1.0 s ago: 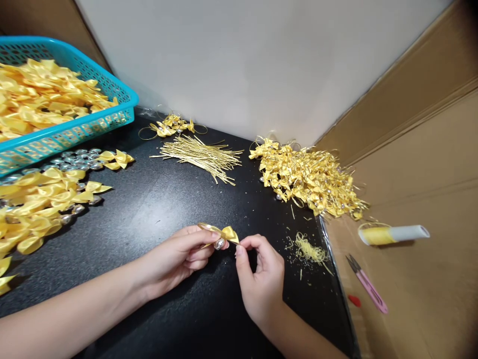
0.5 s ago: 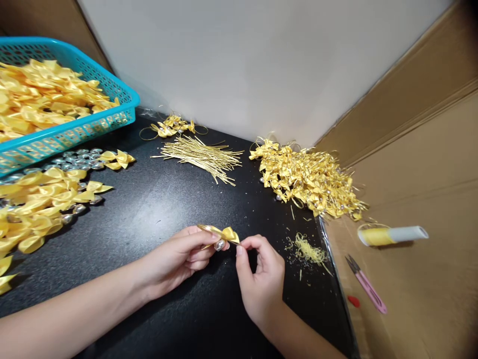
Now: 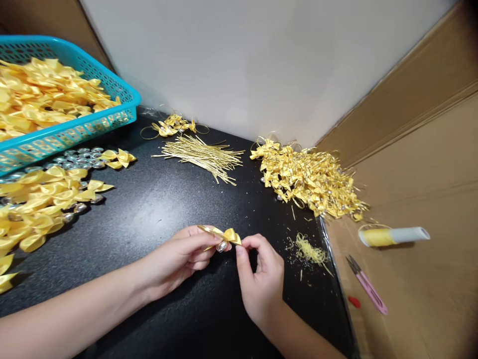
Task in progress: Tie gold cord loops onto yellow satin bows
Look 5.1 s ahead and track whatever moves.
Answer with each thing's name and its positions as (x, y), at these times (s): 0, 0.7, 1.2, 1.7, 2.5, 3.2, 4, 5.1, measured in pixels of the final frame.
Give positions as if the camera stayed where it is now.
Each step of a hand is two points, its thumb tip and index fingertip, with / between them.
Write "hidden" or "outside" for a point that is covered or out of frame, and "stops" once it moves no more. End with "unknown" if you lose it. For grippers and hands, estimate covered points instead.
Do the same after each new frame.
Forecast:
right hand: (243, 248)/(238, 254) (247, 246)/(240, 255) (247, 246)/(240, 256) (249, 246)/(240, 252) (247, 247)/(239, 256) (240, 241)/(235, 247) (251, 243)/(243, 254) (251, 241)/(242, 252)

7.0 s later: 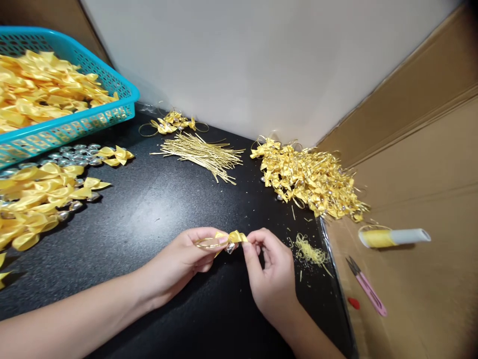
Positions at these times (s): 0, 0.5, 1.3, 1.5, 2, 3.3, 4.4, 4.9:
yellow satin bow with bell and gold cord loop: (232, 238) (231, 239) (225, 232) (223, 233) (225, 239) (222, 228) (228, 236) (227, 237)
left hand: (235, 241)/(229, 249) (236, 245)/(230, 254) (227, 235)/(221, 245) (227, 238)/(223, 243) (232, 244)/(229, 252) (230, 229)/(222, 237) (228, 238)/(223, 242) (225, 243)/(220, 244)
right hand: (246, 242)/(243, 251) (252, 242)/(244, 254) (236, 249)/(232, 249) (230, 251)/(226, 245) (236, 241)/(227, 247) (281, 243)/(273, 255) (235, 252)/(231, 252) (239, 247)/(233, 255)

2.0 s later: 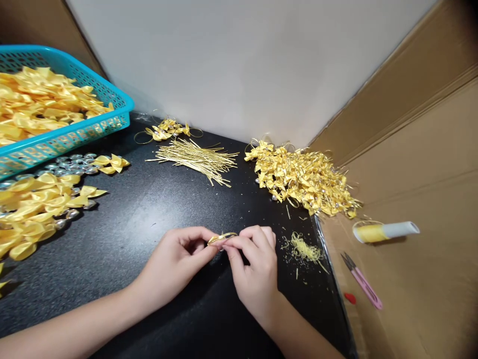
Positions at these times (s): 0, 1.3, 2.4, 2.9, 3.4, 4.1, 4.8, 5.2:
yellow satin bow with bell and gold cord loop: (220, 240) (217, 229) (223, 237) stops
left hand: (227, 244)/(224, 253) (224, 229)/(218, 238) (223, 239)/(219, 243) (221, 244)/(216, 245) (219, 239)/(217, 244) (219, 242)/(218, 245) (218, 244)/(219, 245) (221, 244)/(222, 242)
right hand: (231, 241)/(222, 247) (272, 240)/(265, 253) (230, 252)/(227, 252) (234, 247)/(229, 255) (234, 249)/(228, 255) (234, 248)/(227, 254) (233, 247)/(227, 254) (229, 248)/(223, 253)

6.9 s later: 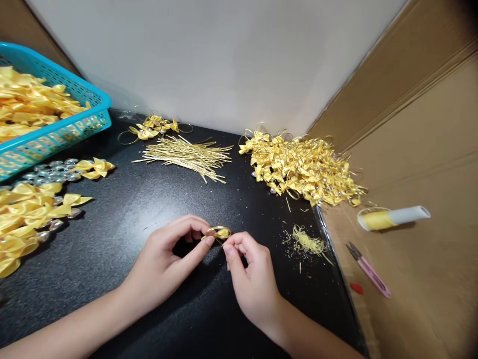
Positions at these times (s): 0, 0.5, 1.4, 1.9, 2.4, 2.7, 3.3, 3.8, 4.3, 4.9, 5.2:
left hand: (213, 238)/(213, 241) (213, 230)/(207, 222) (212, 232)/(206, 223) (214, 234)/(207, 226) (214, 240)/(208, 232) (214, 238)/(210, 233) (212, 244)/(215, 241) (211, 239)/(216, 238) (211, 242)/(211, 245) (211, 243)/(211, 247) (215, 243)/(215, 243)

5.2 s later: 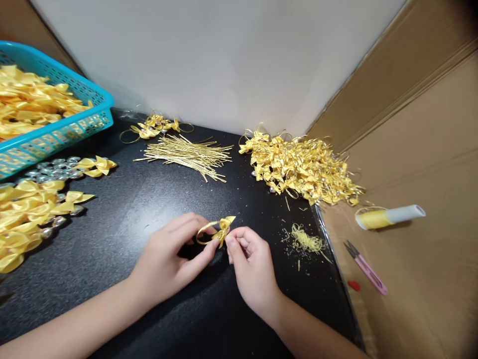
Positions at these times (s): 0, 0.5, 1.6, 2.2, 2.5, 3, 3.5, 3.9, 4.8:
yellow satin bow with bell and gold cord loop: (223, 228) (220, 226) (221, 235) (220, 232) (219, 234) (219, 236) (216, 238) (217, 240) (216, 245)
left hand: (215, 240)/(215, 240) (220, 236)/(216, 246) (221, 241)/(212, 254) (219, 236)/(212, 246) (217, 240)/(209, 249) (216, 243)/(209, 251) (217, 244)/(205, 252) (216, 248)/(212, 249) (223, 252)/(209, 259)
right hand: (227, 238)/(225, 247) (225, 241)/(221, 246) (242, 235)/(237, 240) (232, 238)/(237, 224) (240, 237)/(251, 227) (248, 233)/(255, 230) (245, 234)/(251, 234) (238, 231)/(243, 230) (229, 244)/(232, 240)

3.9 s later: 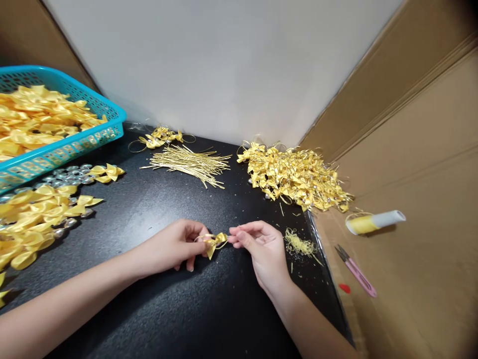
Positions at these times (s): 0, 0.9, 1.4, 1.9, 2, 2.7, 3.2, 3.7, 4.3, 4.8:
yellow satin bow with bell and gold cord loop: (215, 242) (214, 246) (216, 245) (214, 248) (214, 248) (225, 246) (217, 232) (224, 234) (220, 242) (222, 240)
pink thread snips: (356, 270) (356, 270) (356, 270) (356, 270) (356, 270) (356, 270) (356, 270) (356, 270) (346, 264) (354, 272)
left hand: (214, 250)/(210, 251) (220, 254)/(207, 261) (222, 251)/(214, 257) (221, 253)/(210, 264) (222, 252)/(212, 265) (238, 238)/(228, 247) (230, 220)/(229, 222) (235, 240)/(236, 232) (236, 237)/(231, 240) (234, 231)/(234, 238)
right hand: (234, 232)/(239, 232) (226, 243)/(229, 240) (224, 242)/(227, 240) (235, 234)/(240, 233) (237, 232)/(243, 232) (238, 227)/(241, 224) (229, 231)/(232, 229) (230, 234)/(227, 237) (328, 250)/(329, 246) (347, 268)/(350, 266)

